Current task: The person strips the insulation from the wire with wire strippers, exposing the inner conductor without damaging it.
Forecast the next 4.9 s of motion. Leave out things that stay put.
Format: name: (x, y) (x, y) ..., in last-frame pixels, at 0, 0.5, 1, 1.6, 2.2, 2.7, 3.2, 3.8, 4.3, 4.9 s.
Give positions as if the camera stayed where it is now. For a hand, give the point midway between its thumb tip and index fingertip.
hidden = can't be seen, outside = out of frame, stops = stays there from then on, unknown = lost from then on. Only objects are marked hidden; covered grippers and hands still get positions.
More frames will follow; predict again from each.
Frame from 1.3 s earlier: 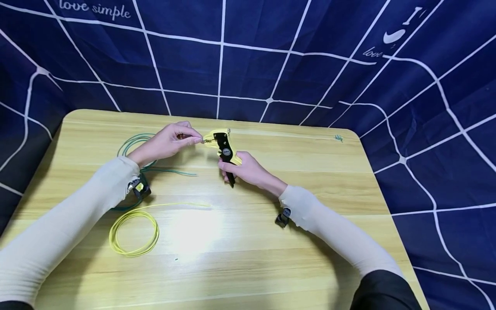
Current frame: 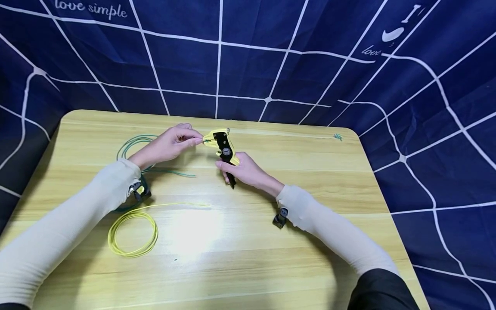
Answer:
yellow and black wire stripper: (225, 151) (224, 151) (223, 151) (222, 151) (223, 148) (226, 149) (236, 152) (245, 160) (252, 167) (258, 173)
left hand: (207, 141) (207, 140) (205, 142) (205, 142) (204, 142) (204, 143) (202, 146) (202, 149) (200, 149) (201, 145)
right hand: (226, 169) (225, 169) (224, 171) (223, 170) (226, 167) (225, 166) (232, 163) (246, 165) (257, 168) (268, 172)

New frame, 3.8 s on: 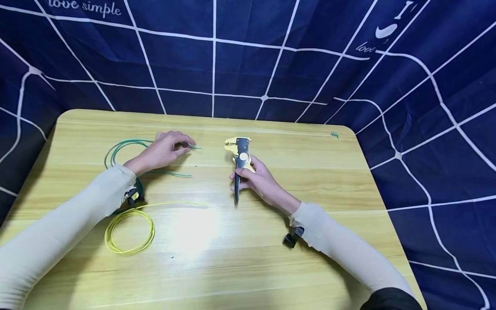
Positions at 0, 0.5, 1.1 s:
yellow and black wire stripper: (242, 158) (249, 165) (255, 171)
right hand: (242, 163) (254, 166) (265, 170)

